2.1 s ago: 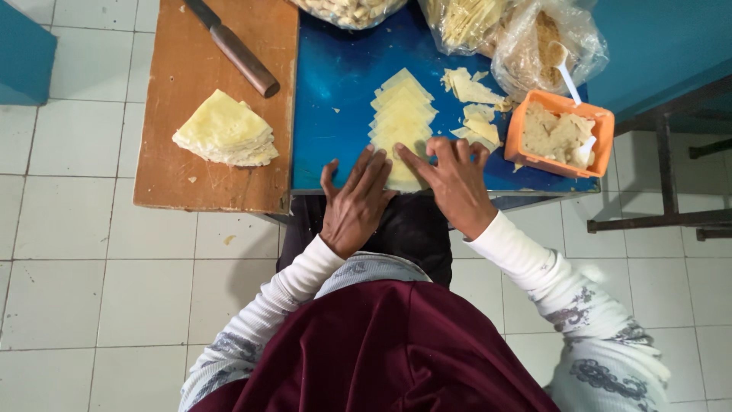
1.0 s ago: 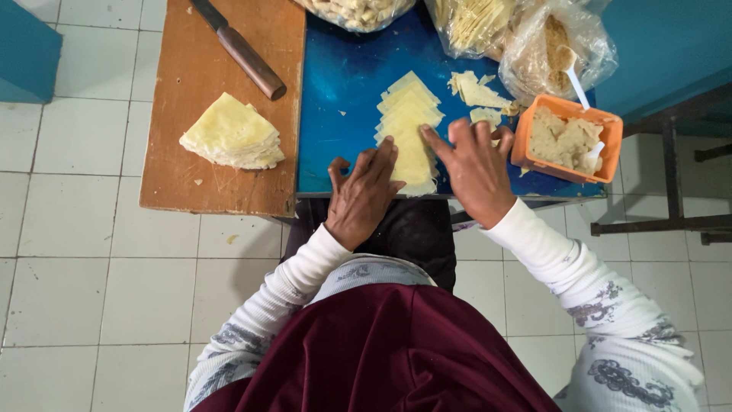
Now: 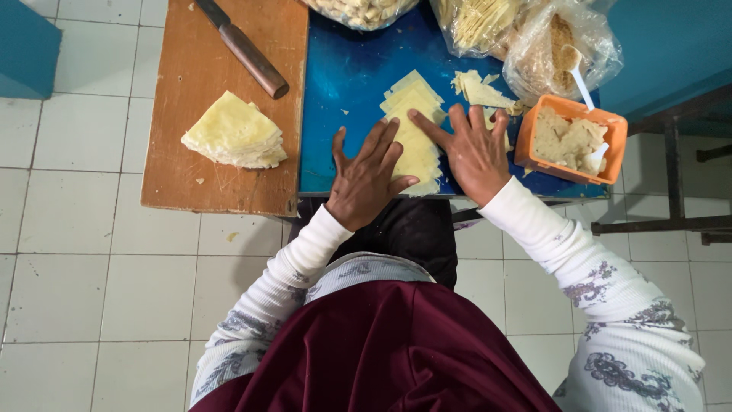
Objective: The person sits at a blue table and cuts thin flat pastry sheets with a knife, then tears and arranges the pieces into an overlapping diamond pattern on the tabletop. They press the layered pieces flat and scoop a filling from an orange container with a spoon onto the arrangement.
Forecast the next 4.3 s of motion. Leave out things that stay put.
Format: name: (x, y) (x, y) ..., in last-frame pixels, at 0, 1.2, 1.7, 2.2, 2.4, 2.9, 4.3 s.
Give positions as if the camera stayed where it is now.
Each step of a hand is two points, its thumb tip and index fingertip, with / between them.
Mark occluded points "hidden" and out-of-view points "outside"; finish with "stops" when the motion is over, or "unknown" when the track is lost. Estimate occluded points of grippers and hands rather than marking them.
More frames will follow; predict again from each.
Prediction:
left hand: (415, 177)/(396, 151) (408, 143)/(398, 119) stops
right hand: (453, 132)/(411, 110) (452, 116)/(408, 92) (511, 115)/(492, 106) (562, 174)/(541, 159) (548, 173)/(529, 159) (446, 111)/(416, 87) (437, 99)/(418, 83)

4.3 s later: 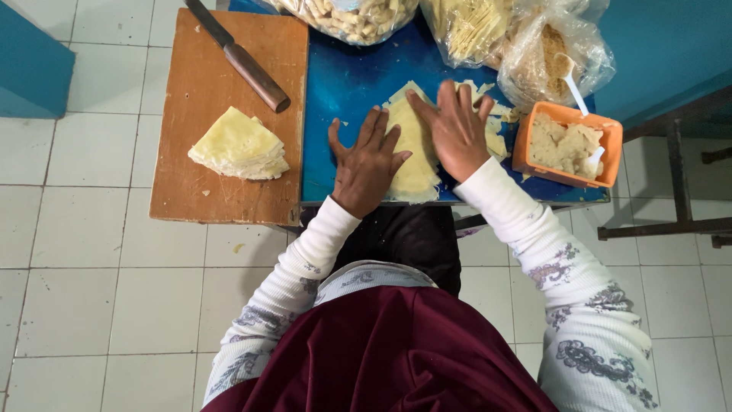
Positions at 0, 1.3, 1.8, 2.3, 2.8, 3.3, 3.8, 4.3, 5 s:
white plastic spoon: (571, 84) (557, 79) (514, 101) (424, 184) (432, 182) (485, 142) (519, 112) (554, 81) (554, 81)
left hand: (407, 153)/(396, 130) (382, 180)/(376, 183) (382, 182)/(380, 163) (385, 177)/(383, 147) (391, 176)/(389, 145) (393, 200)/(397, 160) (393, 186)/(392, 166) (391, 185)/(390, 167) (399, 194)/(395, 183)
right hand: (436, 108)/(416, 93) (570, 89)/(569, 82) (533, 123)/(529, 111) (450, 191)/(443, 185) (456, 188)/(446, 184) (514, 156)/(509, 146) (544, 90)/(539, 83) (426, 211)/(432, 198) (416, 188)/(419, 184)

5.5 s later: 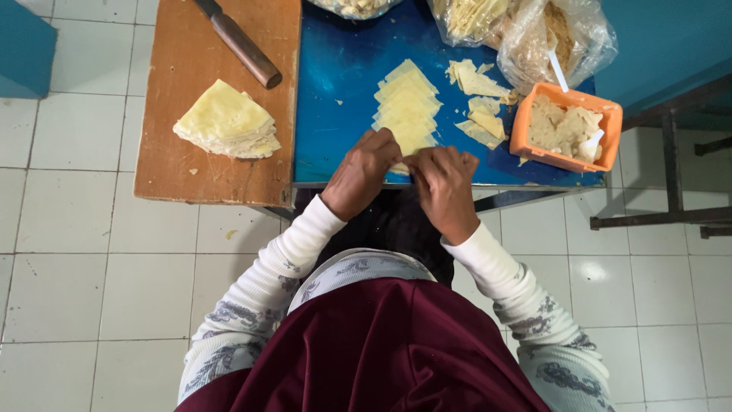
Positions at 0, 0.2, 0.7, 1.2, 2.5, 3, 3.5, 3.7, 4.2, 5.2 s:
white plastic spoon: (555, 63) (555, 63) (555, 63) (555, 63) (555, 63) (555, 63) (555, 63) (555, 63) (564, 44) (438, 149)
thin yellow pastry wrapper: (401, 167) (398, 168) (399, 165) (397, 161) (399, 142) (426, 83) hidden hidden hidden hidden
left hand: (391, 161)/(393, 159) (397, 173)/(393, 163) (395, 168)/(395, 158) (394, 164)/(393, 154) (399, 189)/(398, 162) (400, 191)/(406, 164) (403, 195)/(411, 168) (401, 195)/(410, 169) (402, 196)/(408, 169) (381, 160)/(374, 154)
right hand: (408, 166)/(407, 162) (403, 171)/(407, 164) (406, 164)/(408, 161) (399, 165)/(408, 159) (413, 147)/(412, 106) (437, 84)/(449, 32) unknown

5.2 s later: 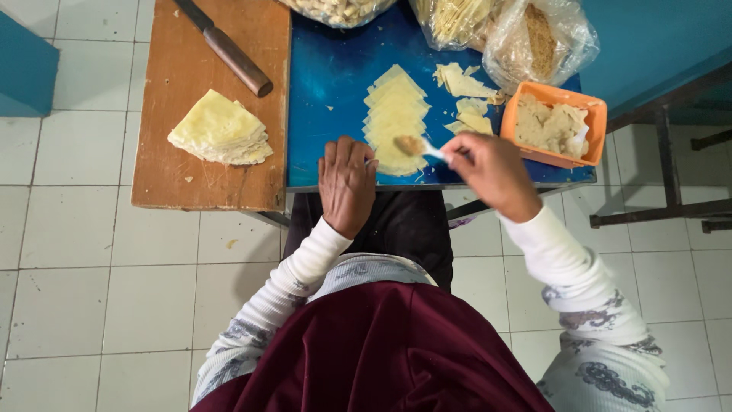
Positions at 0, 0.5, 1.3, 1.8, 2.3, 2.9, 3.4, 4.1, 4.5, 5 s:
white plastic spoon: (428, 150) (417, 160) (561, 55) (548, 64) stops
left hand: (375, 164)/(368, 158) (378, 153)/(374, 151) (386, 172)/(386, 148) (380, 161)/(381, 144) (380, 162)/(383, 145) (380, 162)/(384, 147) (384, 169)/(383, 157) (388, 163)/(383, 155) (387, 153)/(383, 149) (388, 149)/(384, 147)
right hand: (449, 155)/(449, 150) (442, 170)/(433, 160) (579, 57)/(574, 66) (428, 187)/(420, 179) (423, 175)/(420, 153) (418, 162)/(409, 147) (407, 160)/(406, 155) (397, 164)/(398, 155) stops

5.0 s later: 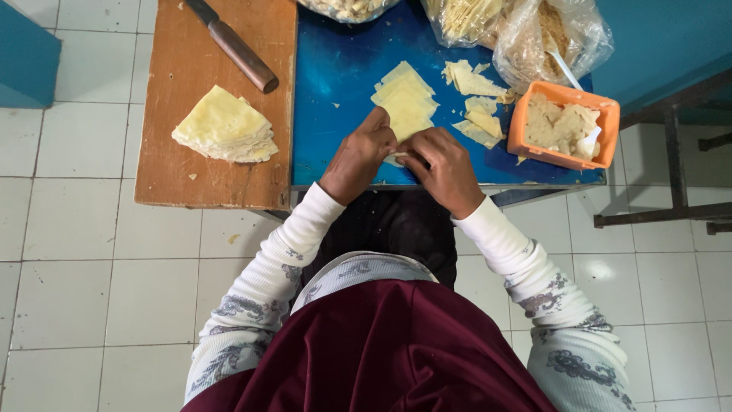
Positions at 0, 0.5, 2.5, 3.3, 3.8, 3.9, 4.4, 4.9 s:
white plastic spoon: (558, 62) (558, 62) hidden (564, 44) (563, 48) (568, 48) (435, 138) (423, 153)
left hand: (394, 147)/(390, 145) (395, 151)/(388, 145) (406, 194)/(409, 157) (385, 158)/(370, 143) (376, 153)/(364, 143) (376, 153)/(365, 148) (381, 151)/(377, 148) (378, 157)/(379, 135)
right hand: (400, 158)/(404, 149) (412, 162)/(406, 146) outside (572, 49)/(576, 52) (570, 50)/(570, 52) (576, 54)/(575, 54) (455, 143)/(456, 138) (446, 163)/(444, 156)

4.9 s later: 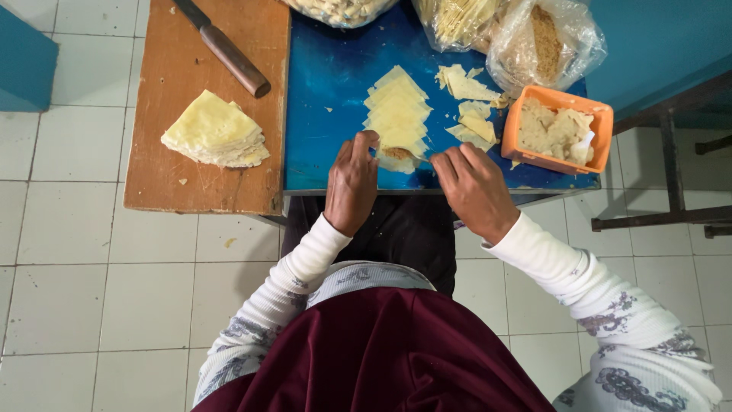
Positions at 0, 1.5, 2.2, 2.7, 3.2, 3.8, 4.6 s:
white plastic spoon: (417, 157) (544, 63) stops
left hand: (373, 161)/(373, 139) (393, 171)/(391, 146) (394, 177)/(393, 153) (388, 144)/(387, 143) (390, 148)/(390, 144) (390, 142)/(389, 141) (387, 141)/(387, 142)
right hand: (442, 167)/(439, 160) (425, 158)/(430, 153) (412, 157)/(415, 153) (408, 149)/(404, 142) (402, 150)/(405, 143) stops

